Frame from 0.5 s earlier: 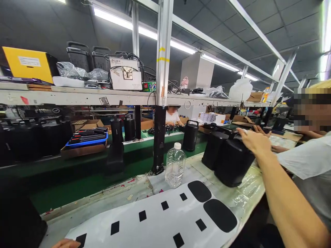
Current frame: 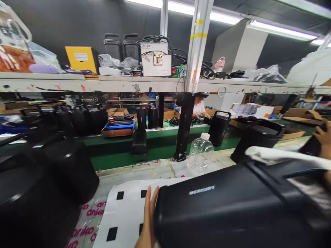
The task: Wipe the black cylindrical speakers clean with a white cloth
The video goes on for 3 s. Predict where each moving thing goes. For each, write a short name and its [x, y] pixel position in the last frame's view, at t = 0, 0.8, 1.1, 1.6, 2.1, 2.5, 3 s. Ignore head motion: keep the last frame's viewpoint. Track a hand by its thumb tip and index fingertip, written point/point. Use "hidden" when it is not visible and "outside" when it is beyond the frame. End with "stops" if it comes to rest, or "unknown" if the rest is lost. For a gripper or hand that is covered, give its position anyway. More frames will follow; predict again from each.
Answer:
black cylindrical speaker: [238, 210] [151, 198] [161, 199] [150, 202] [149, 204] [150, 198] [151, 199]
white cloth: hidden hidden [191, 167] [140, 186] [177, 169] [202, 184] [130, 195]
left hand: [157, 213]/[149, 187] [131, 226]/[103, 182] [149, 234]/[117, 177] [124, 239]/[109, 201] [119, 234]/[106, 200] [119, 228]/[108, 191] [119, 230]/[114, 195]

